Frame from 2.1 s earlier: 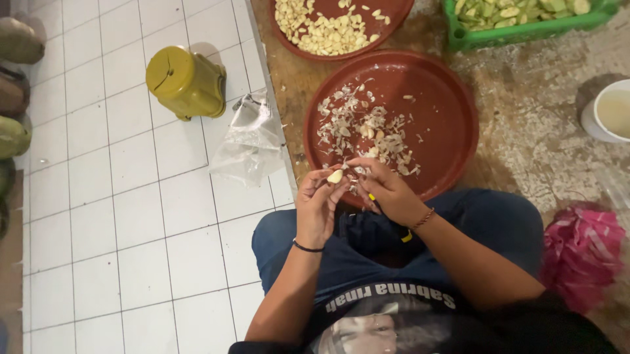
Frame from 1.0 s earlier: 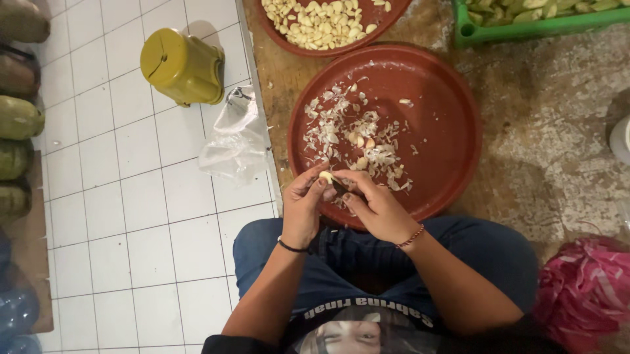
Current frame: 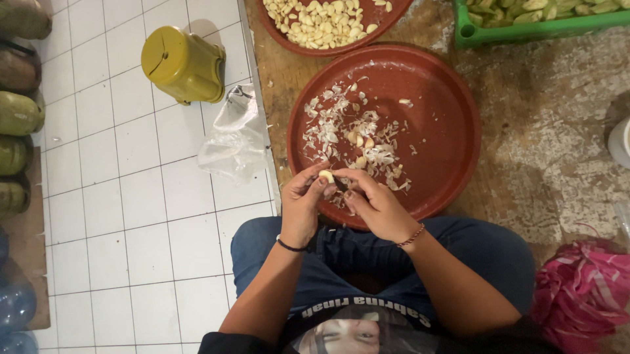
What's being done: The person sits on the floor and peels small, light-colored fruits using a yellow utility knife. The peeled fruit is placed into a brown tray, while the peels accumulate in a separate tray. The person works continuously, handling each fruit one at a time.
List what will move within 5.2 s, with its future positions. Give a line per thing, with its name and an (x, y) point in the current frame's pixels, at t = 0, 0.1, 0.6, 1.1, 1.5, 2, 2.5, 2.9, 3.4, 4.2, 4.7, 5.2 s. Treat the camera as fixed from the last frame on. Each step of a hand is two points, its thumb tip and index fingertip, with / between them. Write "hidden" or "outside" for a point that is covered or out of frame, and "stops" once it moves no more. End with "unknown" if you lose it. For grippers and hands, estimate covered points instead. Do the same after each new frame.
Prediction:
yellow and black utility knife: (342, 186) (341, 187) (342, 186) (342, 187) (368, 209) (343, 185) (348, 189) (363, 195) (345, 181) (369, 202) (344, 182) (347, 179)
right hand: (348, 196)/(336, 173) (347, 198)/(337, 173) (348, 196)/(337, 174) (348, 196)/(338, 177) (356, 186)/(342, 170) (348, 194)/(338, 175) (349, 192)/(338, 167) (356, 180)/(348, 149) (349, 189)/(340, 165) (358, 180)/(347, 159) (350, 191)/(342, 168) (350, 189)/(342, 168)

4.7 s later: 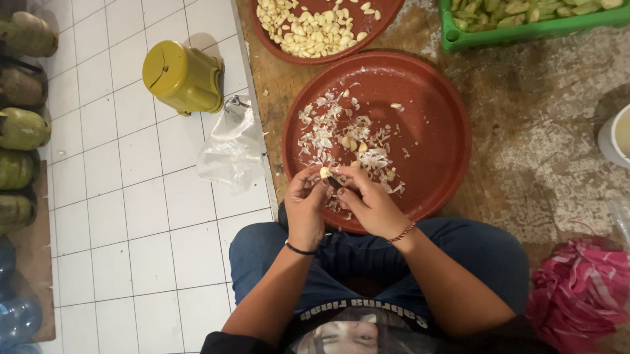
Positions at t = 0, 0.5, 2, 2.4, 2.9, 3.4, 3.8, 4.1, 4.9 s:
yellow and black utility knife: (336, 184) (338, 181) (385, 191) (386, 192) (384, 190) (373, 180) (364, 181) (363, 186) (349, 166)
garlic clove: hidden hidden hidden (347, 138) (347, 137) (346, 157) (334, 155) (334, 145) (338, 150)
left hand: (324, 183)/(319, 169) (324, 182)/(320, 168) (321, 58)/(318, 47) (333, 137)/(332, 135) (351, 129)/(350, 123) (349, 161)/(350, 149) (336, 161)/(334, 148) (336, 151)/(329, 139) (339, 157)/(341, 141)
right hand: (341, 193)/(333, 171) (342, 191)/(333, 170) (404, 154)/(396, 144) (406, 153)/(401, 144) (401, 152)/(394, 147) (361, 161)/(362, 144) (360, 166)/(351, 156) (357, 170)/(352, 150) (353, 173)/(353, 145)

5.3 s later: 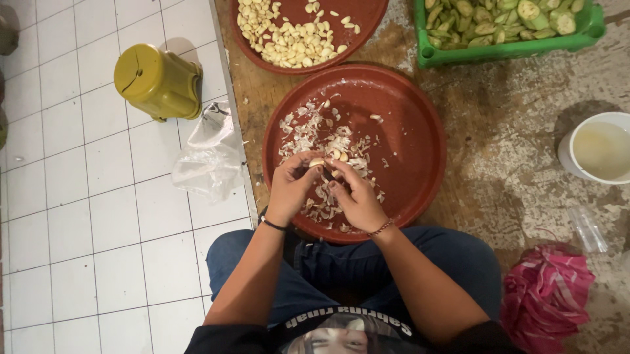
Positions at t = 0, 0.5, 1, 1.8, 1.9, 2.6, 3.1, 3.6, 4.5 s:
yellow and black utility knife: (329, 176) (328, 177) (331, 177) (357, 212) (358, 212) (358, 208) (358, 207) (356, 205) (355, 201)
garlic clove: (316, 162) (317, 167) (322, 174) (331, 176) (331, 175) (335, 166) (333, 161) (324, 155) (299, 146)
left hand: (319, 169)/(321, 156) (317, 171)/(319, 163) (326, 178)/(328, 168) (323, 176)/(329, 168) (323, 172)/(330, 165) (340, 172)/(342, 154) (332, 166)/(340, 154) (320, 157)/(326, 147) (295, 149)/(296, 140)
right hand: (333, 186)/(328, 160) (333, 187)/(329, 166) (336, 182)/(336, 170) (343, 180)/(339, 172) (349, 178)/(343, 171) (359, 170)/(350, 166) (357, 170)/(348, 165) (355, 170)/(347, 162) (351, 171)/(346, 160)

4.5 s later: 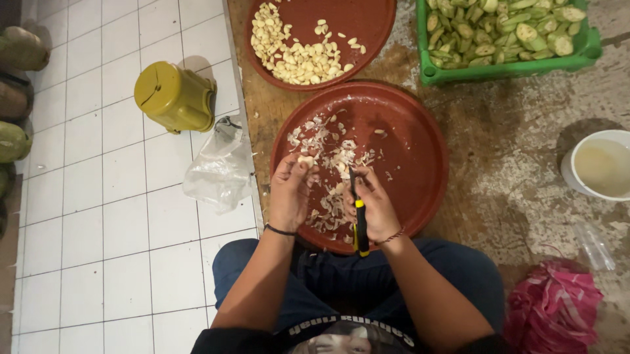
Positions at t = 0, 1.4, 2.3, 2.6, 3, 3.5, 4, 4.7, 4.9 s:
yellow and black utility knife: (359, 214) (351, 217) (335, 186) (335, 188) (337, 187) (353, 204) (355, 200) (336, 188) (337, 187)
garlic clove: (306, 160) (325, 177) (322, 173) (324, 175) (324, 175) (326, 176) (322, 173) (328, 174) (328, 175)
left hand: (302, 163)/(303, 155) (329, 185)/(326, 171) (319, 177)/(323, 164) (323, 181)/(328, 168) (326, 180)/(328, 167) (326, 180)/(331, 168) (314, 172)/(319, 161) (325, 179)/(326, 165) (326, 179)/(328, 167)
right hand: (355, 186)/(351, 175) (341, 194)/(333, 175) (339, 195)/(337, 173) (337, 197)/(334, 176) (341, 196)/(335, 177) (348, 189)/(344, 169) (354, 180)/(350, 160) (340, 197)/(338, 171) (338, 196)/(337, 172)

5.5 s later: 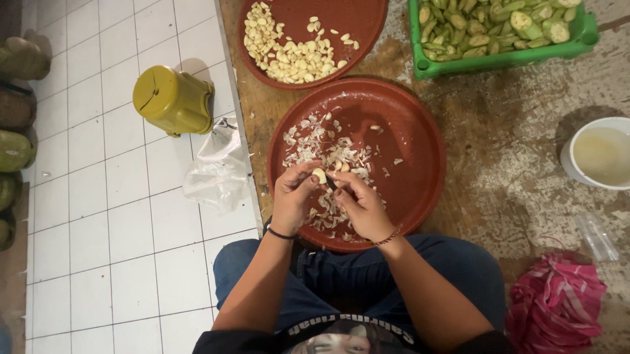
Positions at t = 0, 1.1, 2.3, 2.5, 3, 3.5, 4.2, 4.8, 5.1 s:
yellow and black utility knife: (332, 184) (351, 212) (333, 185) (335, 184) (355, 198) (333, 186) (336, 183) (356, 200) (334, 186)
right hand: (337, 193)/(329, 175) (343, 185)/(335, 170) (337, 194)/(336, 167) (338, 193)/(336, 170) (353, 179)/(351, 157) (337, 195)/(339, 170) (340, 191)/(335, 172) (354, 179)/(353, 165) (338, 194)/(343, 172)

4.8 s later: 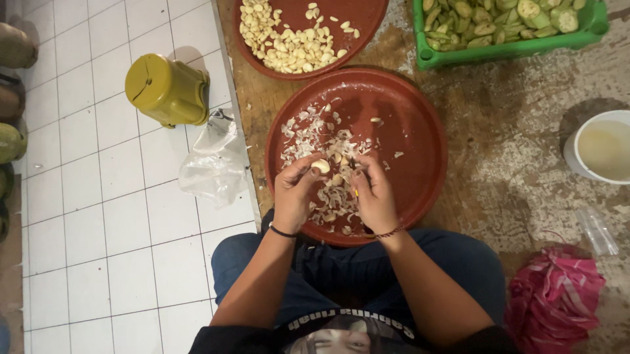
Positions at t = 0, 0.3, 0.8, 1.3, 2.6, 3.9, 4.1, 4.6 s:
yellow and black utility knife: (356, 194) (335, 180) (336, 177) (355, 204) (332, 184) (334, 180) (356, 211) (349, 203)
right hand: (354, 172)/(353, 158) (339, 187)/(343, 164) (338, 186)/(337, 164) (349, 177)/(345, 158) (336, 192)/(334, 168) (337, 189)/(333, 170) (344, 184)/(336, 165) (340, 186)/(336, 165)

